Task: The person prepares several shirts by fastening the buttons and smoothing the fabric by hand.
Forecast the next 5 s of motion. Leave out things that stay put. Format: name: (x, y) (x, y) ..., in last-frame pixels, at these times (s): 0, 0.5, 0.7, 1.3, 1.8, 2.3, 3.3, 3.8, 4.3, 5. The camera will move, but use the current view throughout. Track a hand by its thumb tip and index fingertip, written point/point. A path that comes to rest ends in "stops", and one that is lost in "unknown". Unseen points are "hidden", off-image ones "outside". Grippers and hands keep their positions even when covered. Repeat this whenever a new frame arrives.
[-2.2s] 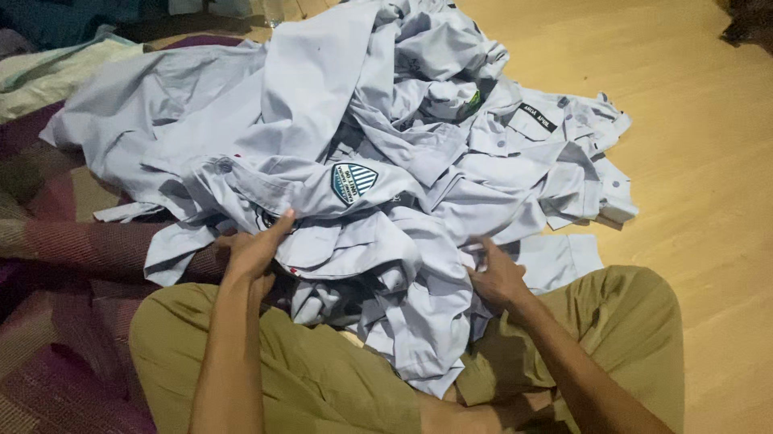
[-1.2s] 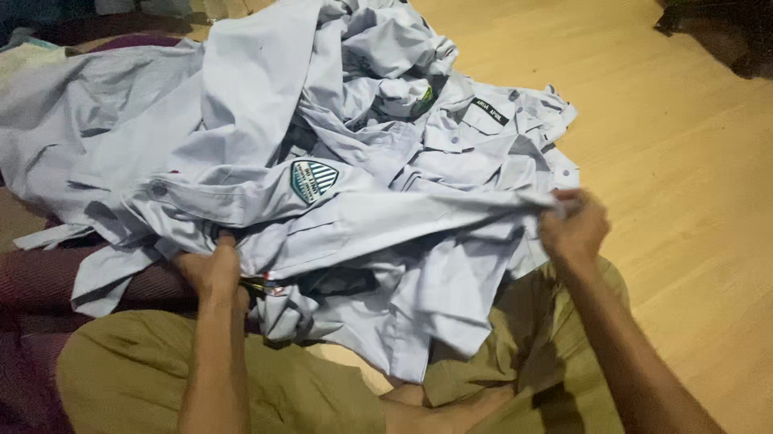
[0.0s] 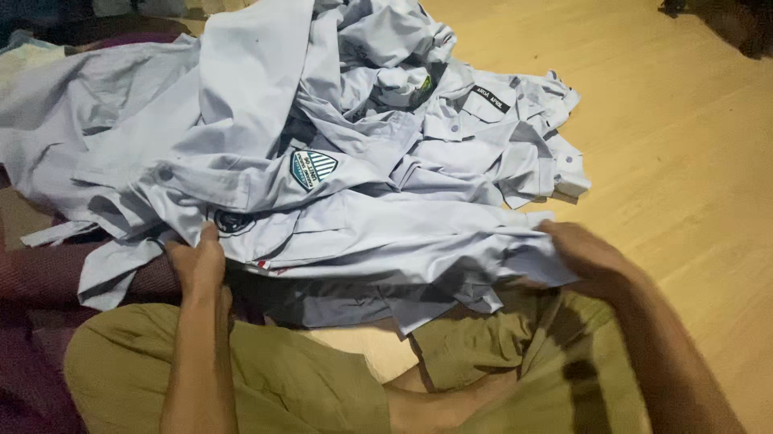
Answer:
light blue shirt with striped shield patch: (338, 235) (344, 237) (345, 241) (342, 241) (339, 238) (323, 232) (361, 250) (360, 248) (357, 239) (346, 227)
left hand: (207, 226)/(187, 232) (200, 229)/(168, 237) (201, 235)/(172, 242) (247, 217)/(252, 175) (255, 203)/(242, 182) (232, 253)/(234, 186) (229, 273)/(217, 221) (220, 232)/(218, 237) (264, 237)/(176, 212) (226, 231)/(257, 203)
right hand: (541, 227)/(527, 241) (542, 244)/(565, 222) (531, 289)/(541, 259) (483, 235)/(471, 214) (390, 198)/(381, 180) (419, 94)/(412, 71) (503, 204)/(536, 191) (568, 187)/(571, 184) (436, 320)/(426, 218) (473, 235)/(455, 211)

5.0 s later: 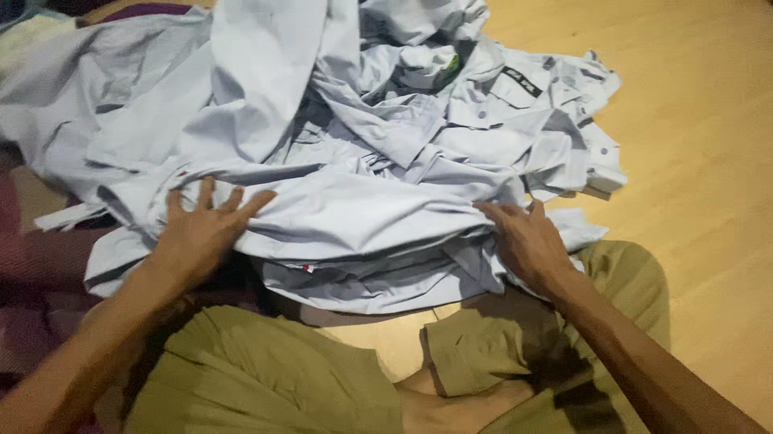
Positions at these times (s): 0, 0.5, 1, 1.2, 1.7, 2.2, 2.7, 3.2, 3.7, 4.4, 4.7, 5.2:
light blue shirt with striped shield patch: (362, 223) (473, 212) (436, 194) (457, 197) (477, 201) (431, 124) (437, 183) (704, 254) stops
light blue shirt with MANG DATUK name tag: (278, 63) (278, 63) (278, 63) (278, 63) (278, 63) (278, 63) (278, 63) (278, 63) (278, 63) (283, 93) (286, 84) (282, 90)
left hand: (237, 222)/(269, 193) (274, 177)/(319, 147) (281, 216)/(186, 203) (288, 207)/(258, 233) (344, 188)/(312, 201) (320, 156)/(290, 149) (358, 179)/(326, 192) (346, 152)/(316, 149) (324, 201)/(299, 169) (374, 226)/(348, 184) (345, 182)/(331, 176) (357, 181)/(340, 180)
right hand: (497, 235)/(478, 208) (573, 235)/(549, 207) (519, 236)/(512, 203) (507, 255)/(518, 207) (542, 241)/(532, 209) (533, 182)/(524, 147) (488, 245)/(515, 211) (455, 209)/(478, 184) (438, 172)/(453, 148) (372, 150)/(371, 134) (357, 150)/(345, 112) (444, 157)/(443, 152)

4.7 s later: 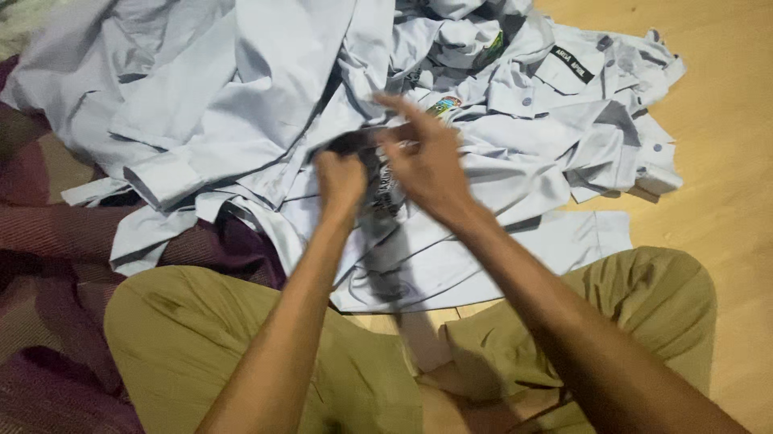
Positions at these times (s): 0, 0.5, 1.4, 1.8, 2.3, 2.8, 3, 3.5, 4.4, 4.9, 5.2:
light blue shirt with MANG DATUK name tag: (308, 60) (306, 67) (320, 76) (305, 81) (298, 82) (350, 98) (374, 115) (401, 144) (366, 151) (362, 170) (381, 172)
left hand: (369, 173)/(353, 165) (381, 170)/(362, 167) (391, 110)/(361, 143) (327, 177)/(253, 158) (218, 175)/(219, 151) (525, 308)/(522, 291) (466, 257)/(451, 258) (291, 214)/(297, 188) (211, 155)/(198, 163) (354, 226)/(336, 145) (378, 208)/(349, 157)
right hand: (385, 142)/(373, 98) (480, 150)/(478, 143) (379, 231)/(382, 233) (513, 155)/(522, 150) (483, 162)/(515, 176) (453, 136)/(462, 132) (477, 185)/(475, 180) (565, 200)/(575, 200) (588, 123)/(579, 128) (468, 154)/(460, 159) (470, 149)/(458, 162)

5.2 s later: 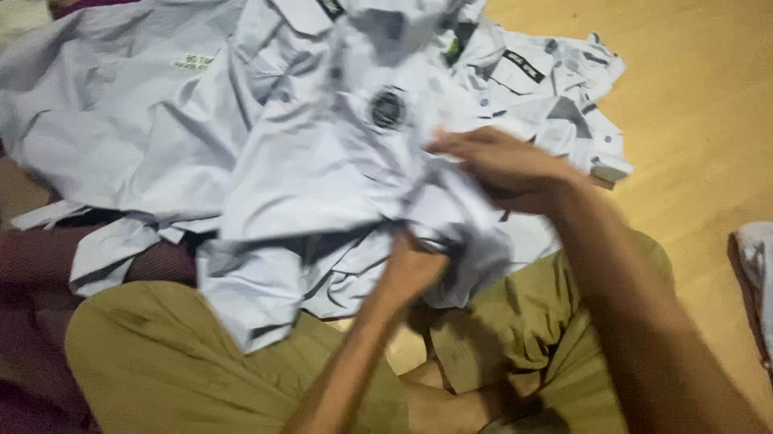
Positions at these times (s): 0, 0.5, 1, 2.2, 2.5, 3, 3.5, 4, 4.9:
light blue shirt with MANG DATUK name tag: (350, 157) (362, 162) (345, 174) (364, 178) (369, 180) (349, 209) (340, 214) (360, 199) (345, 208)
left hand: (354, 206)/(322, 158) (329, 175)/(310, 175) (193, 160)/(226, 184) (409, 247)/(397, 250) (396, 220)/(400, 172) (344, 278)/(333, 244) (345, 277)/(323, 252) (320, 235)/(266, 204) (189, 211)/(157, 182)
right hand: (437, 140)/(427, 155) (526, 172)/(541, 172) (508, 174)/(507, 149) (532, 139)/(537, 126) (563, 145)/(556, 129) (507, 171)/(498, 157) (438, 189)/(440, 194) (559, 134)/(559, 138) (503, 202)/(502, 223)

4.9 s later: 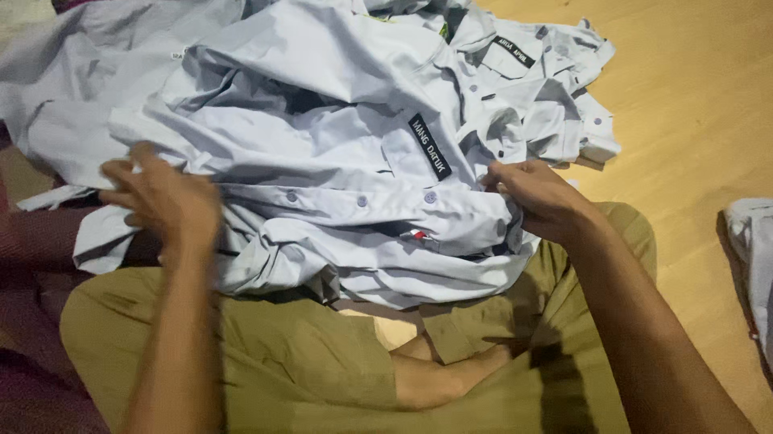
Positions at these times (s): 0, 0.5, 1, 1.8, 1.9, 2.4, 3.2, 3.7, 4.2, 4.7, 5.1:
light blue shirt with MANG DATUK name tag: (332, 181) (334, 176) (318, 188) (332, 184) (333, 182) (336, 181) (333, 180) (320, 173) (312, 176) (318, 179) (321, 187)
left hand: (182, 186)/(151, 158) (440, 215)/(440, 200) (444, 199)/(427, 238) (417, 184)/(414, 185) (414, 176)/(411, 178) (426, 189)/(423, 204) (467, 200)/(458, 219) (364, 181)/(345, 169) (375, 201)/(362, 177) (391, 199)/(399, 206) (406, 207)/(390, 201)
right hand: (484, 172)/(483, 193) (462, 190)/(476, 171) (446, 187)/(457, 181) (477, 230)/(480, 207) (491, 211)/(496, 197) (503, 179)/(508, 175) (497, 160)/(498, 165) (391, 226)/(395, 230) (367, 193)/(363, 183) (422, 167)/(425, 162) (416, 193)/(423, 205)

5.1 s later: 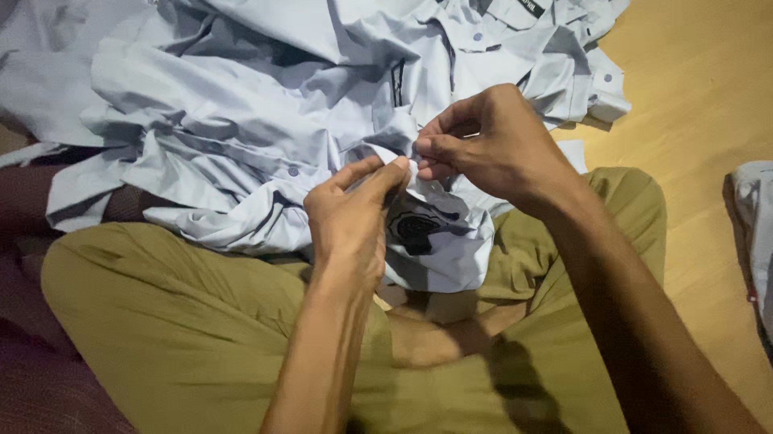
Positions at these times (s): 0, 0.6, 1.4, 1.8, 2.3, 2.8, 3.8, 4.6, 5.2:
left hand: (403, 159)/(384, 155) (403, 159)/(399, 164) (399, 163)/(402, 155) (412, 164)/(412, 155) (411, 163)/(421, 174) (419, 156)/(422, 176) (368, 147)/(375, 166) (411, 197)/(411, 215) (423, 208)/(425, 211)
right hand: (414, 141)/(421, 155) (449, 143)/(446, 156) (420, 154)/(422, 168) (418, 167)/(426, 163) (439, 146)/(430, 153) (439, 153)/(428, 161) (429, 193)/(429, 184) (443, 161)/(489, 128) (454, 171)/(467, 133)

